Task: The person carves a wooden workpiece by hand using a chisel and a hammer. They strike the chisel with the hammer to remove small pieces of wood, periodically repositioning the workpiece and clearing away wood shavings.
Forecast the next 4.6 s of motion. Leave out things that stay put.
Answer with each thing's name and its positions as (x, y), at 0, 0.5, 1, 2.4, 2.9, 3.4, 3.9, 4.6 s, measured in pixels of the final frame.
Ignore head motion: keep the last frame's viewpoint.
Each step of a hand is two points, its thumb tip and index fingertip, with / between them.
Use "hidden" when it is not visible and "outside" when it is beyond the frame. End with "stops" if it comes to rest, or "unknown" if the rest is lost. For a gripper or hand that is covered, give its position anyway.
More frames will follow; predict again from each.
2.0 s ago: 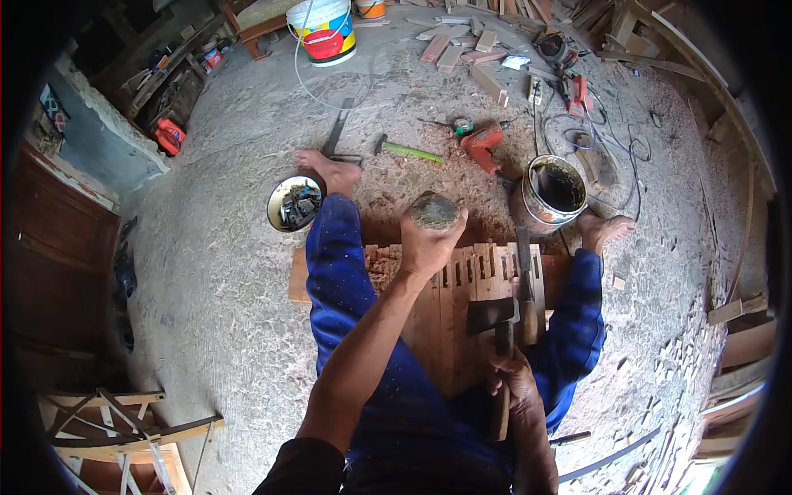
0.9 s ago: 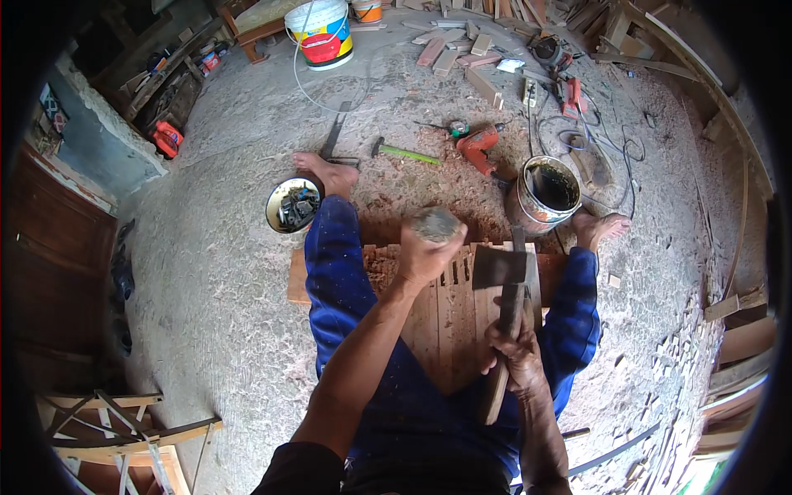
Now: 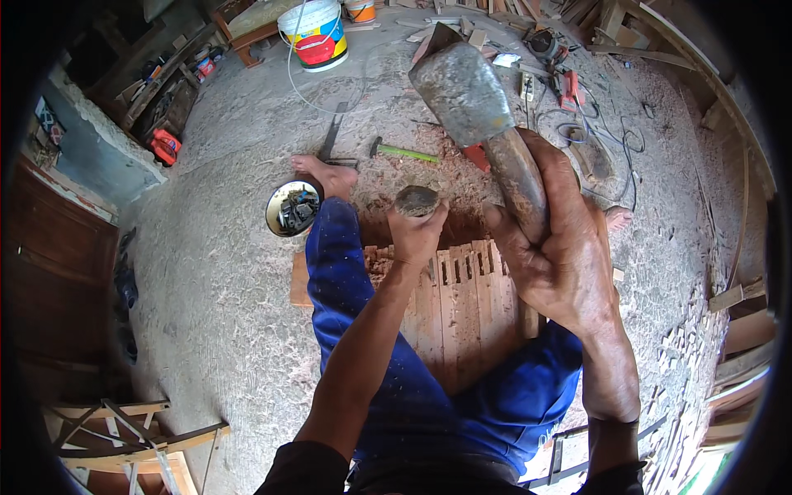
chisel with a mushroomed wooden handle: (417, 203) (430, 207) (432, 193) (447, 207) (433, 214) (432, 213) (429, 226) (424, 204)
hatchet with a wooden handle: (501, 146) (459, 179) (581, 55) (527, 270) (535, 276) (502, 253) (467, 222) (467, 191)
left hand: (448, 204)/(442, 206) (456, 211)/(449, 203) (455, 198)/(452, 198) (475, 207)/(465, 212) (459, 214)/(451, 215) (460, 218)/(454, 216) (452, 205)/(448, 193) (442, 193)/(442, 189)
right hand: (503, 217)/(515, 139) (498, 236)/(490, 177) (540, 102)/(553, 29) (506, 309)/(517, 268) (516, 313)/(525, 276) (506, 292)/(513, 244) (508, 261)/(488, 205) (509, 235)/(494, 176)

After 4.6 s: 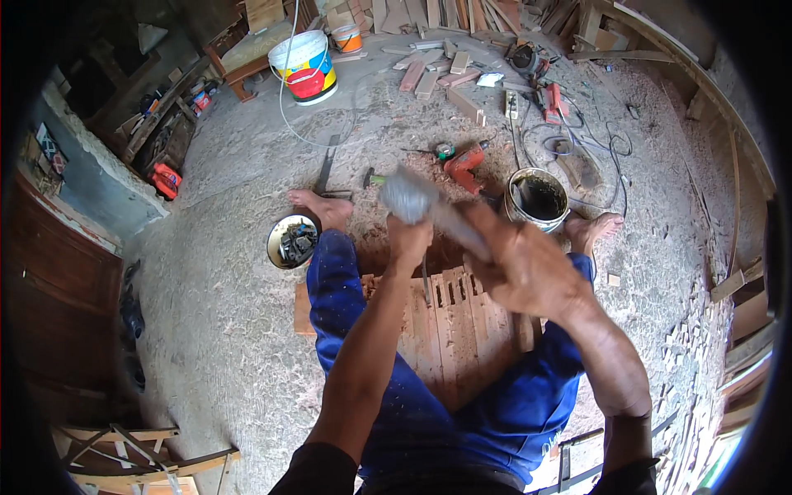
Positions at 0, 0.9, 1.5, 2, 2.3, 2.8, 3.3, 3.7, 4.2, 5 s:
chisel with a mushroomed wooden handle: (415, 233) (419, 210) (437, 375) (411, 254) (406, 252) (415, 260) (414, 256) (426, 271) (438, 279) (454, 308)
hatchet with a wooden handle: (445, 220) (496, 62) (491, 313) (498, 321) (495, 320) (496, 321) (493, 313) (504, 266) (710, 270) (499, 342)
left hand: (431, 220)/(431, 217) (442, 211)/(439, 215) (464, 359)/(454, 360) (442, 254)/(430, 260) (437, 242)/(427, 252) (445, 257)/(437, 265) (441, 252)/(434, 265) (453, 273)/(442, 262) (462, 283)/(451, 274) (474, 289)/(457, 293)
right hand: (487, 258)/(470, 204) (492, 114)/(496, 73) (477, 339)/(481, 315) (485, 342)/(487, 321) (485, 339)/(485, 320) (486, 340)/(486, 321) (478, 335)/(483, 313) (503, 320)/(525, 251) (574, 290)/(622, 188) (489, 362)/(488, 340)

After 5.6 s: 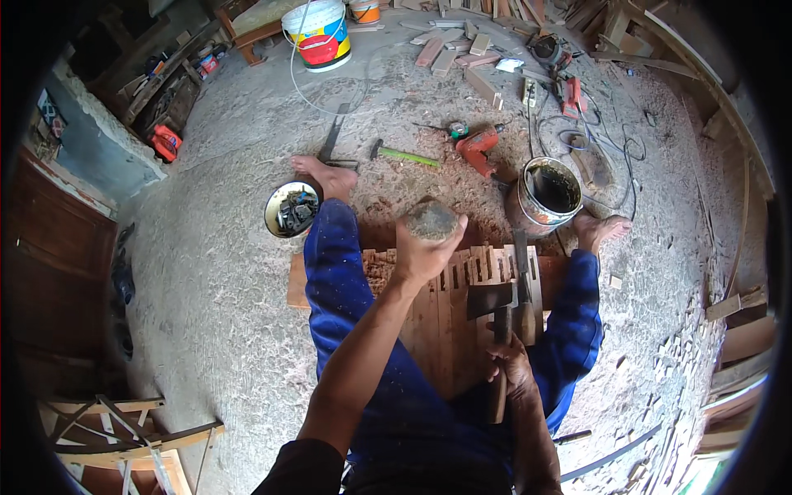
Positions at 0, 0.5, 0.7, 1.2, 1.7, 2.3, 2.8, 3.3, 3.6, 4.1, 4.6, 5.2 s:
chisel with a mushroomed wooden handle: (431, 223) (428, 216) (432, 215) (425, 216) (425, 218) (426, 220) (423, 237) (425, 213) (418, 183) (430, 220) (428, 234) (424, 216)
hatchet with a wooden handle: (501, 324) (500, 325) (501, 325) (502, 320) (501, 248) (472, 226) (455, 231) (456, 201) (476, 104) (465, 212) (470, 216) (492, 318)
left hand: (465, 218)/(451, 230) (459, 215)/(449, 230) (463, 215)/(453, 224) (459, 218)/(450, 223) (456, 220)/(448, 218) (459, 214)/(450, 200) (454, 229)/(449, 211) (452, 209)/(449, 204) (444, 189)/(438, 192) (458, 208)/(457, 202) (452, 223)/(445, 221) (440, 183)/(433, 188)
right hand: (491, 348)/(490, 328) (491, 347)/(490, 328) (491, 347)/(490, 328) (483, 346)/(490, 321) (516, 295)/(519, 233) (515, 271)/(494, 210) (502, 270)/(477, 219) (506, 231)/(480, 195) (512, 184)/(498, 113) (515, 255)/(491, 210) (511, 252)/(495, 207) (477, 344)/(482, 320)

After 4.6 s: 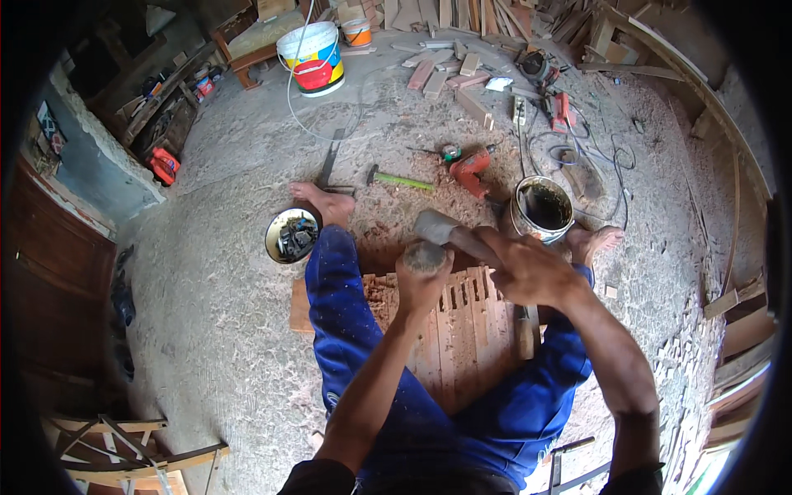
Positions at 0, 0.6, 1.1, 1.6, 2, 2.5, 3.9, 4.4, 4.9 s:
chisel with a mushroomed wooden handle: (424, 259) (420, 240) (441, 233) (432, 245) (426, 260) (415, 259) (431, 288) (423, 288) (423, 233)
hatchet with a wooden handle: (464, 240) (490, 335) (495, 332) (493, 329) (494, 329) (495, 331) (462, 268) (487, 339) (495, 339)
left hand: (447, 247)/(440, 246) (434, 207)/(427, 212) (470, 233)/(458, 232) (454, 231)/(440, 233) (459, 260)/(447, 268) (445, 254)/(436, 266) (456, 279)/(445, 268) (457, 277)/(444, 285) (456, 234)/(443, 239)
right hand: (505, 272)/(487, 230) (477, 361)/(481, 338) (485, 359)/(484, 337) (484, 353)/(485, 333) (484, 352)/(483, 331) (485, 353)/(484, 332) (513, 329)/(500, 292) (474, 367)/(478, 346) (490, 362)/(487, 345)

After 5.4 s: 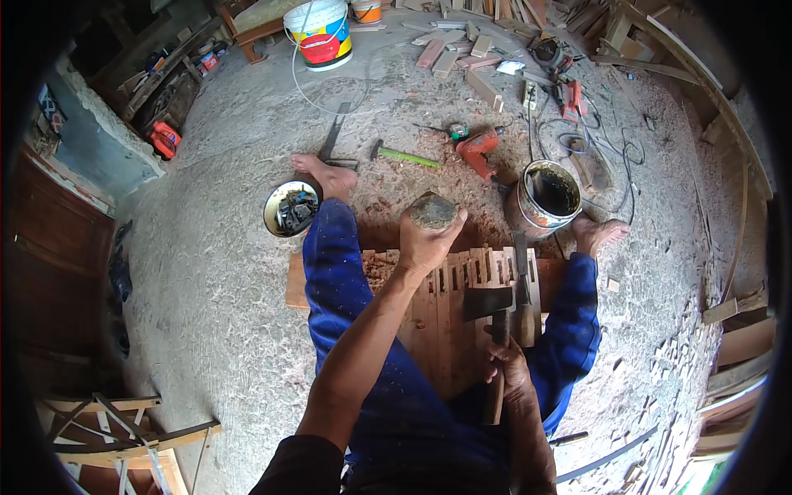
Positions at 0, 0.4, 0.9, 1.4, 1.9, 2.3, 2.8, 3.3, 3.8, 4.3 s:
chisel with a mushroomed wooden handle: (432, 213) (448, 220) (433, 215) (432, 220) (429, 236) (430, 201) (421, 187) (429, 225) (443, 259) (428, 201)
hatchet with a wooden handle: (499, 325) (500, 326) (507, 319) (505, 275) (468, 239) (593, 81) (515, 73) (466, 218) (477, 248) (476, 133)
left hand: (462, 212)/(454, 224) (480, 224)/(467, 224) (460, 213)/(453, 223) (464, 229)/(457, 225) (467, 224)/(457, 209) (455, 206)/(447, 205) (446, 190)/(440, 190) (458, 217)/(454, 207) (469, 240)/(459, 222) (453, 205)/(446, 208)
right hand: (492, 349)/(488, 330) (492, 348)/(489, 330) (491, 349)/(495, 329) (514, 317)/(523, 261) (511, 279)/(493, 225) (543, 139)/(563, 54) (537, 168)/(524, 78) (514, 268)/(496, 215) (514, 289)/(502, 241) (508, 194)/(499, 150)

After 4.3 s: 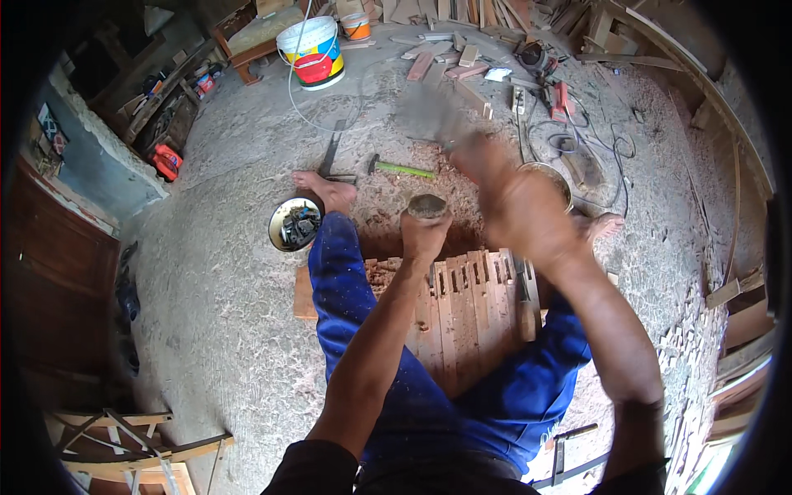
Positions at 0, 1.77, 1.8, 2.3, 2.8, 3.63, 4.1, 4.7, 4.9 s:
chisel with a mushroomed wooden handle: (427, 209) (425, 233) (427, 231) (436, 230) (448, 220) (432, 219) (425, 218) (437, 224) (424, 224)
hatchet with a wooden handle: (464, 142) (492, 317) (495, 315) (500, 319) (496, 315) (495, 315) (496, 315) (504, 298) (498, 281)
left hand: (450, 211)/(444, 214) (438, 194)/(436, 201) (438, 196)/(435, 203) (465, 201)/(460, 202) (476, 218)/(462, 220) (460, 217)/(451, 223) (453, 216)/(446, 226) (464, 221)/(455, 229) (453, 222)/(447, 226)
right hand: (497, 196)/(486, 156) (485, 346)/(487, 327) (486, 344)/(487, 325) (492, 343)/(489, 328) (488, 338)/(487, 322) (489, 338)/(487, 321) (489, 337)/(487, 321) (483, 334)/(492, 305) (492, 322)/(509, 272)

